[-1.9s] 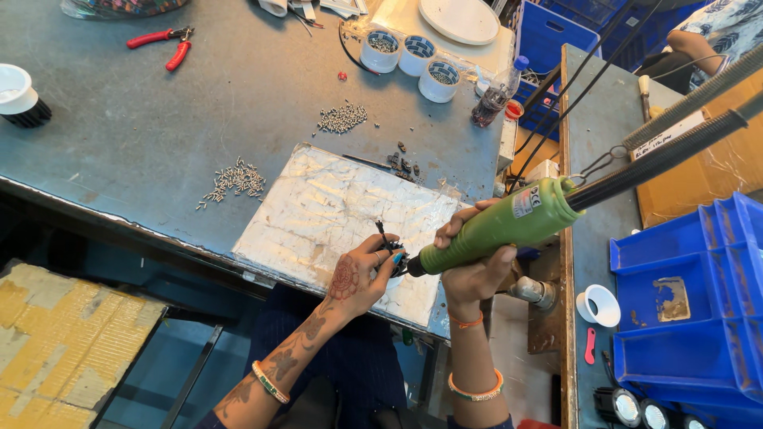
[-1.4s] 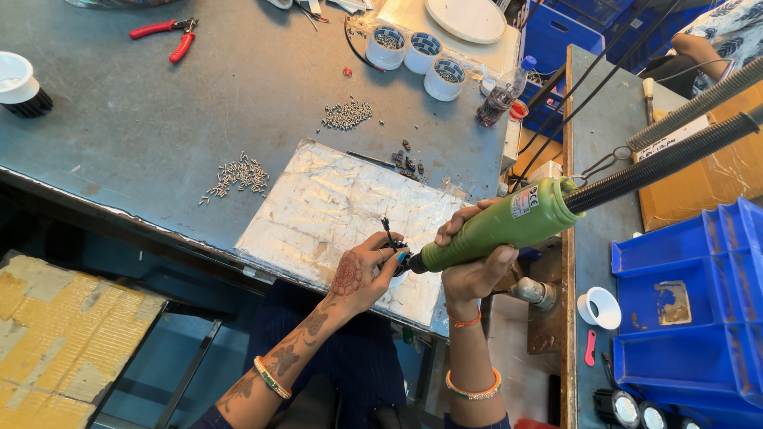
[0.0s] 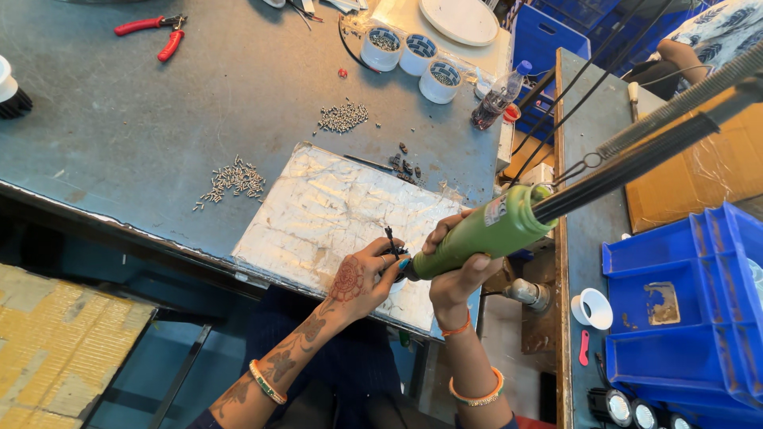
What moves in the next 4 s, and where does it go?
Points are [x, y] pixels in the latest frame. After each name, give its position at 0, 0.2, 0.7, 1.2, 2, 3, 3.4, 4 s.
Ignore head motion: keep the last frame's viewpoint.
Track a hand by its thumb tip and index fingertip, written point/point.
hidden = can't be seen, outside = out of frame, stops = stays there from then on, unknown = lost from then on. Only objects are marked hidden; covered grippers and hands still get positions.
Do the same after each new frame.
green electric screwdriver: [482, 234] [487, 233] [540, 235] [556, 238] [597, 164] stops
black finned LED heat sink with cable: [397, 262] [398, 263] [393, 265] [392, 260] [390, 250] [340, 226] [346, 228] [336, 225]
white round lamp housing: [391, 284] [389, 285] [383, 288] [388, 276] [388, 276] [386, 267] stops
left hand: [400, 266]/[408, 258] [400, 267]/[409, 257] [391, 293]/[386, 278] [359, 278]/[367, 268] [392, 272]/[392, 217] [338, 233]/[335, 205] [343, 234]/[344, 208] [310, 214]/[339, 203]
right hand: [483, 261]/[467, 213] [492, 256]/[471, 212] [570, 265]/[525, 213] [591, 271]/[544, 215] [449, 278]/[457, 263] [378, 284]/[393, 253] [392, 273]/[396, 251] [384, 278]/[394, 251]

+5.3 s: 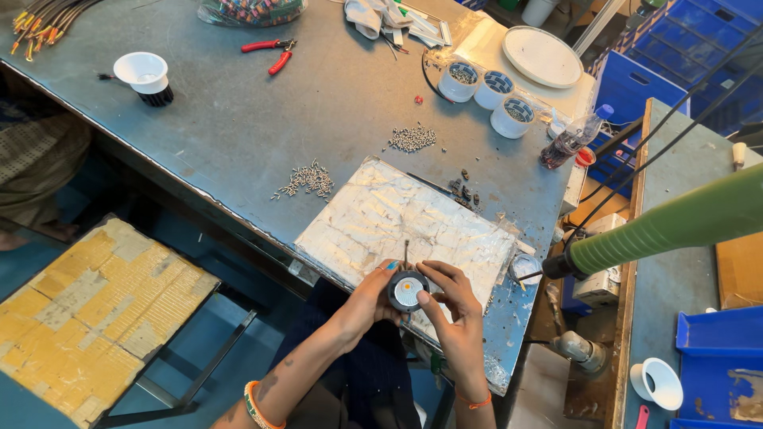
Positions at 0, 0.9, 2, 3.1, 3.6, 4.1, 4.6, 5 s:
black finned LED heat sink with cable: [408, 290] [411, 287] [418, 295] [417, 288] [425, 283] [433, 289] [433, 299] [426, 283]
left hand: [390, 263]/[411, 278] [393, 274]/[414, 277] [409, 296]/[412, 262] [401, 278]/[418, 266] [428, 298]/[426, 261] [427, 311]/[439, 260] [424, 322]/[439, 269] [421, 300]/[431, 263]
right hand: [419, 293]/[421, 267] [429, 289]/[419, 271] [429, 296]/[430, 270] [434, 294]/[440, 267] [416, 310]/[446, 271] [432, 312]/[451, 273] [464, 307]/[434, 284] [464, 304]/[463, 280]

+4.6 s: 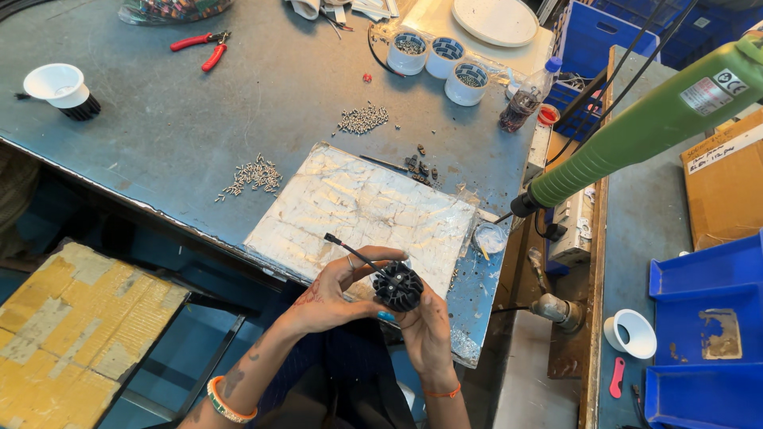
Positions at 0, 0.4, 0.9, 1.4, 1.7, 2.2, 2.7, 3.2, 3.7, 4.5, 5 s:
black finned LED heat sink with cable: [397, 287] [388, 271] [391, 259] [399, 265] [398, 264] [400, 265] [399, 264] [401, 273] [399, 277] [400, 276] [391, 271]
white round lamp housing: hidden [402, 269] [403, 268] [409, 273] [408, 270] [410, 272] [407, 273] [405, 280] [406, 282] [404, 283] [384, 284]
left hand: [384, 313]/[396, 256] [382, 290]/[389, 250] [383, 277]/[394, 239] [394, 283]/[407, 247] [396, 280]/[404, 245] [398, 281]/[407, 244] [380, 295]/[397, 272] [395, 274]/[420, 261] [379, 281]/[415, 266] [384, 284]/[419, 269] [382, 255]/[410, 224]
right hand: [429, 292]/[399, 271] [430, 288]/[429, 263] [381, 289]/[423, 239] [391, 291]/[430, 235] [391, 290]/[432, 233] [393, 288]/[432, 232] [387, 290]/[427, 233] [387, 291]/[430, 234] [385, 294]/[431, 234] [386, 294]/[429, 235] [439, 275]/[480, 227]

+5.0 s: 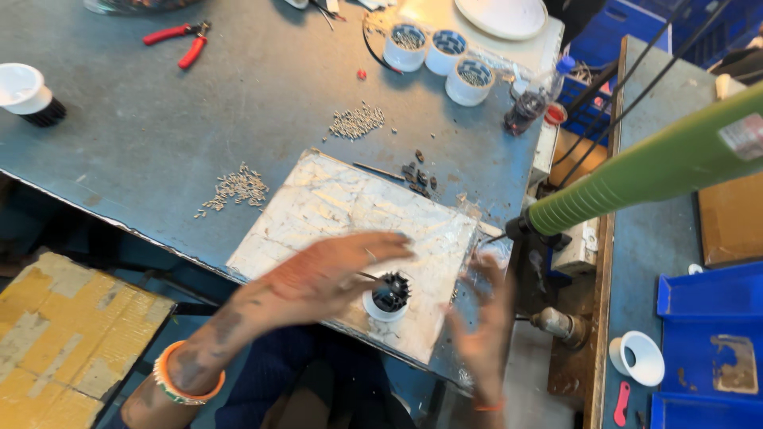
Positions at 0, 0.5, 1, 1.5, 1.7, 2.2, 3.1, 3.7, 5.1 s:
green electric screwdriver: [644, 169] [628, 182] [634, 217] [653, 246] [651, 249] [616, 279] [567, 320] [584, 323] [553, 262]
white round lamp housing: [384, 305] [384, 305] [384, 305] [384, 305] [384, 305] [384, 305] [384, 305] [384, 305] [399, 310]
small silver screw: hidden hidden hidden hidden hidden hidden [415, 333] [395, 362] hidden
left hand: [380, 289]/[410, 256] [239, 194]/[240, 179] [240, 188]/[240, 185] [246, 179]/[246, 174] [249, 178]/[252, 165] [320, 277]/[326, 271] [405, 332]/[412, 338] [403, 325]/[424, 344] [385, 313]/[404, 287]
right hand: [441, 303]/[487, 252] [707, 199]/[642, 142] [744, 254]/[643, 194] outside/[657, 221] outside/[642, 229] [733, 301]/[607, 250] [651, 347]/[529, 283] [662, 351]/[539, 285] [580, 293]/[506, 244]

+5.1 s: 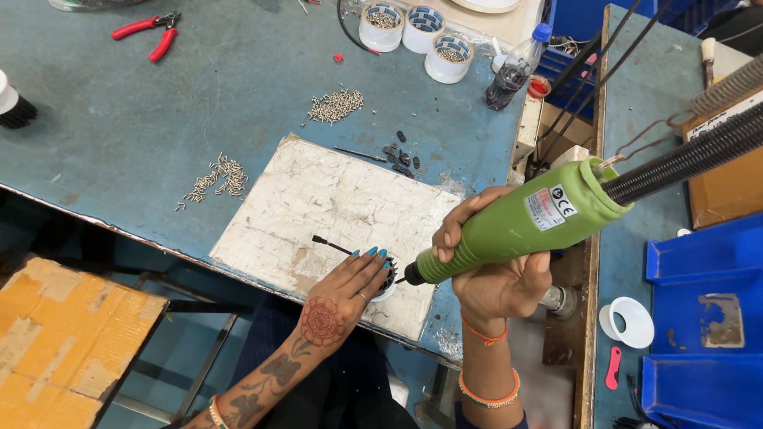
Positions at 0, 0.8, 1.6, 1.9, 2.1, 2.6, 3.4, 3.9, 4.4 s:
green electric screwdriver: [515, 224] [522, 219] [498, 221] [489, 220] [487, 219] [484, 218] [453, 225] [457, 228] [455, 239]
right hand: [547, 255]/[477, 214] [554, 251]/[482, 212] [520, 249]/[461, 211] [511, 249]/[453, 204] [511, 248]/[451, 204] [505, 245]/[447, 203] [477, 253]/[421, 214] [472, 262]/[427, 215] [463, 274]/[428, 220]

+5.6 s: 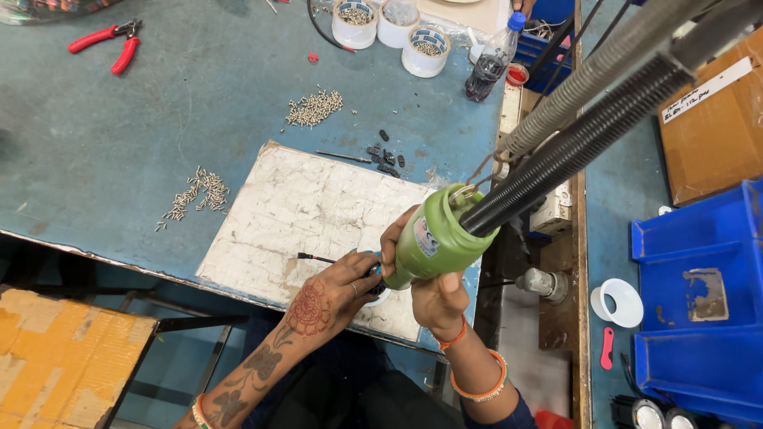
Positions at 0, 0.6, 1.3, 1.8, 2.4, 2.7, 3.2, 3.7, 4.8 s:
green electric screwdriver: [434, 240] [447, 240] [560, 255] [584, 280] [556, 277] [553, 274] [574, 252] [582, 168] [582, 168]
left hand: [372, 302]/[382, 276] [371, 301]/[379, 277] [369, 306]/[377, 275] [353, 306]/[343, 235] [363, 310]/[344, 232] [368, 306]/[343, 237] [369, 307]/[368, 264] [367, 303]/[378, 277] [364, 304]/[371, 268]
right hand: [449, 276]/[405, 224] [458, 268]/[413, 218] [581, 258]/[508, 203] [604, 280]/[525, 224] [597, 272]/[521, 231] [605, 276]/[526, 236] [619, 278]/[559, 214] [447, 300]/[456, 273] [364, 239]/[362, 235]

